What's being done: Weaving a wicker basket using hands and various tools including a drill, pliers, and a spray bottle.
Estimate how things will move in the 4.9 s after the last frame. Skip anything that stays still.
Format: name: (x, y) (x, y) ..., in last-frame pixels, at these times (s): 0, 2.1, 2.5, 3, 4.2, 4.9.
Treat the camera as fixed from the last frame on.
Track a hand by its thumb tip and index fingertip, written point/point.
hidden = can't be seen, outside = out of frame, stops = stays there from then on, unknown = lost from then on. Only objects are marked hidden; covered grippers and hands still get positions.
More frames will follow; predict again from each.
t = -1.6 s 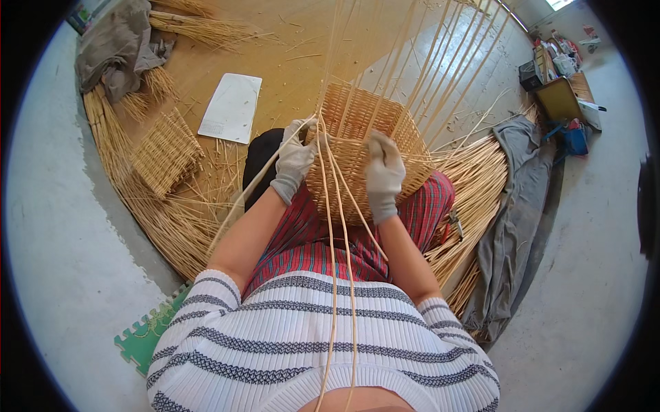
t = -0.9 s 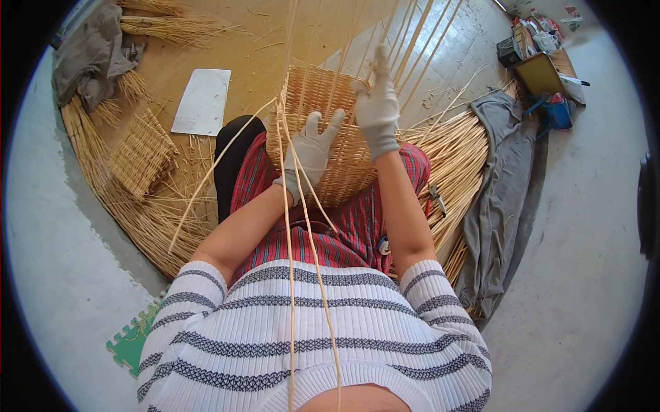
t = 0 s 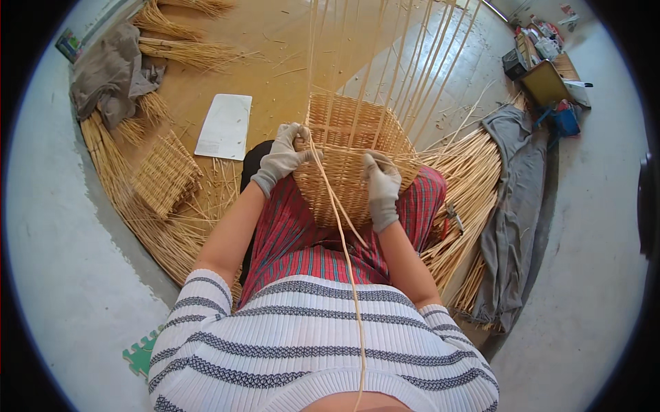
wicker basket with upright stakes: (354, 160) (350, 163) (349, 163) (346, 165) (354, 149) (350, 146)
blue and white tape measure: (406, 259) (406, 259) (406, 259) (406, 259) (406, 259) (376, 238)
left hand: (320, 151)/(306, 141) (309, 143)/(302, 135) (310, 143)/(304, 133) (320, 137)/(311, 135) (326, 95)/(326, 83) (388, 218)/(390, 225)
right hand: (357, 161)/(358, 154) (330, 132)/(337, 95) (319, 116)/(319, 109) (352, 106)/(352, 96) (376, 203)/(378, 180) (374, 245)/(384, 219)

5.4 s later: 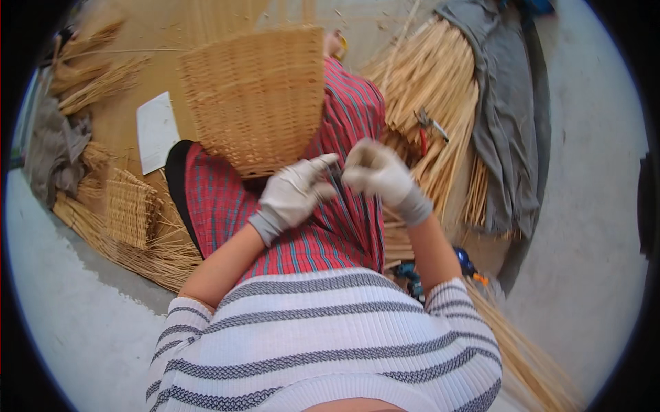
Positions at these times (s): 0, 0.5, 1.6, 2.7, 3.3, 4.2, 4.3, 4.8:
wicker basket with upright stakes: (258, 98) (258, 98) (258, 98) (262, 78) (264, 76) (268, 78) stops
blue and white tape measure: (330, 177) (271, 184) (291, 159) (302, 166) (295, 173) (268, 182) stops
red-handled pruning shears: (427, 128) (423, 129) (337, 95) (319, 55) (324, 66) stops
left hand: (329, 190)/(324, 162) (262, 152)/(275, 163) (283, 124)/(295, 138) (291, 138)/(302, 141) (284, 145)/(295, 150) (254, 152)/(265, 158) stops
right hand: (351, 172)/(350, 162) (417, 144)/(438, 123) (321, 106)/(324, 106) (308, 76)/(315, 72) (311, 82)/(321, 78) (309, 88)/(322, 78) stops

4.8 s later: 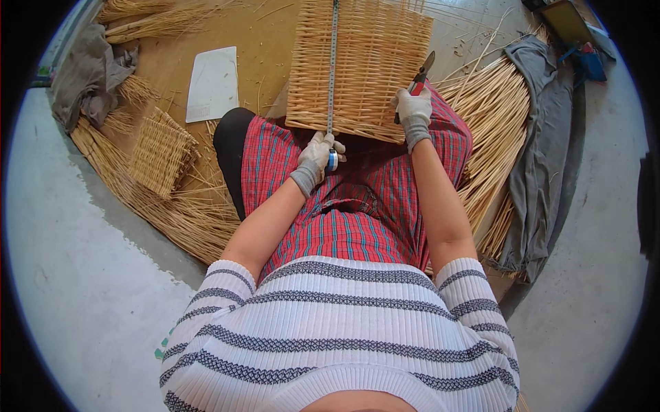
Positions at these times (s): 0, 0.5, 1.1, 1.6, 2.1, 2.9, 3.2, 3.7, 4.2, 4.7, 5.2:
wicker basket with upright stakes: (356, 67) (356, 81) (357, 99) (351, 110) (353, 110) (353, 110) (353, 110) (356, 106) (353, 100) (347, 101) (347, 100)
red-handled pruning shears: (421, 78) (416, 106) (391, 134) (291, 54) (307, 61) (294, 67) (311, 64) (411, 136) (379, 99) (374, 86) (402, 97)
left hand: (330, 134)/(335, 139) (334, 131)/(339, 138) (327, 139)/(322, 127) (273, 113)/(270, 102) (224, 128)/(232, 118) (327, 154)/(327, 136) (341, 161)/(340, 150) (300, 90)/(295, 66) (382, 31)/(380, 23) (436, 69)/(436, 62) (454, 75)/(452, 70)
right hand: (399, 89)/(411, 85) (398, 116)/(416, 107) (391, 160)/(411, 122) (313, 40)/(306, 33) (334, 42)/(327, 37) (327, 45)/(293, 40) (340, 38)/(316, 30) (392, 151)/(394, 149) (365, 110)/(369, 116) (362, 99)/(369, 110) (390, 108)/(394, 119)

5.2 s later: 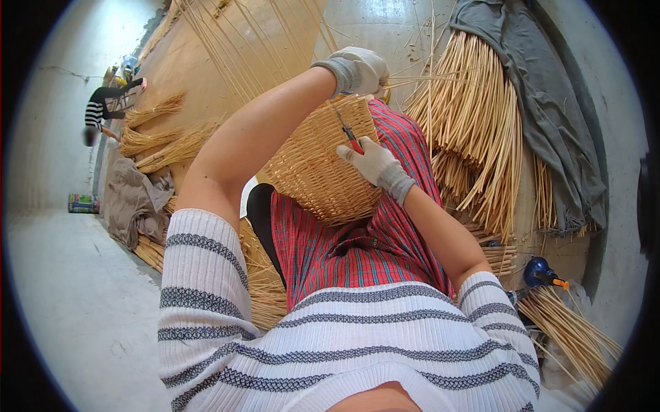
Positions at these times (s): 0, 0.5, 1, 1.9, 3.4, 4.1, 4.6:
red-handled pruning shears: (350, 135) (375, 125) (376, 122) (478, 146) hidden hidden hidden
left hand: (371, 90)/(371, 87) (395, 78)/(398, 72) (394, 90)/(396, 86) (245, 253)/(242, 252) (319, 119)/(319, 112) (338, 124)/(349, 89) (337, 124)/(338, 98)
right hand: (339, 150)/(359, 155) (358, 146)/(373, 155) (362, 144)/(375, 150) (477, 158)/(495, 143) (359, 97)/(354, 93) (365, 100)/(358, 92) (356, 120)/(343, 90)

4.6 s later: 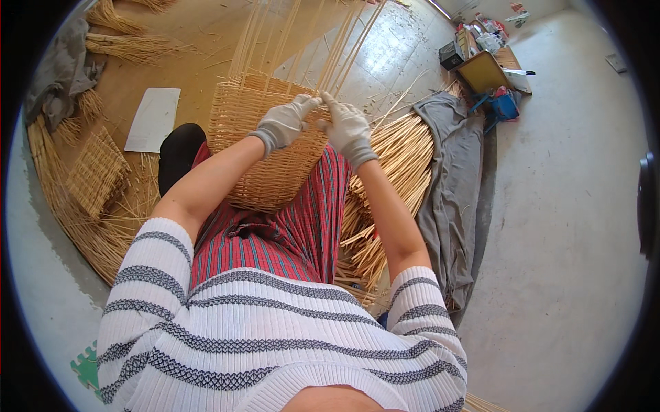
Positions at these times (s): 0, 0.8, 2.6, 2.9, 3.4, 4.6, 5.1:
wicker basket with upright stakes: (268, 139) (263, 133) (268, 127) (270, 126) (272, 120) (270, 110) (280, 103)
blue and white tape measure: hidden hidden (355, 164) (358, 170) hidden hidden (306, 163)
red-handled pruning shears: hidden (401, 210) (356, 97) (335, 107) (352, 98) (363, 105) (384, 200)
left hand: (301, 119)/(319, 100) (280, 117)/(298, 100) (366, 129)/(353, 120) (367, 138)/(359, 131) (361, 166)/(369, 151) (336, 135)/(333, 114) (328, 141)/(322, 116)
right hand: (317, 126)/(325, 98) (303, 113)/(319, 99) (376, 100)/(373, 80) (363, 98)/(354, 89) (367, 89)/(358, 79) (378, 104)/(373, 90) (331, 170)/(329, 161)

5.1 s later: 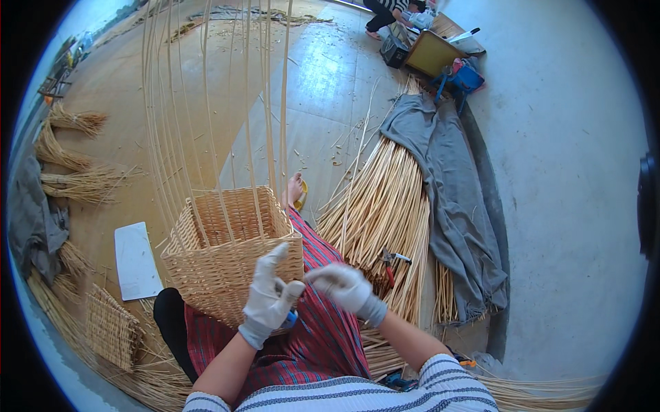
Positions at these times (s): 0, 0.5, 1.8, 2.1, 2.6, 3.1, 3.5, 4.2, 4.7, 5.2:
wicker basket with upright stakes: (232, 255) (237, 265) (236, 236) (236, 234) (239, 240) (237, 235) (240, 244) (238, 265) stops
blue and white tape measure: (289, 318) (278, 344) (288, 321) (256, 325) (252, 328) (257, 327) (269, 328) (272, 349) hidden hidden
left hand: (301, 285)/(283, 250) (276, 320)/(280, 321) (278, 298)/(282, 294) (241, 301)/(253, 304) (240, 305)/(243, 307) (242, 304)/(252, 307) (260, 305)/(266, 308) (272, 327)/(277, 334) (246, 231)/(243, 224) (212, 251)/(210, 249)
right hand: (320, 288)/(314, 278) (334, 266)/(333, 254) (276, 192)/(291, 186) (278, 198)/(289, 196) (277, 195)/(290, 192) (279, 200)/(290, 196) (277, 203)/(291, 196) (326, 261)/(324, 248) (387, 276)/(403, 245) (390, 278)/(397, 278)

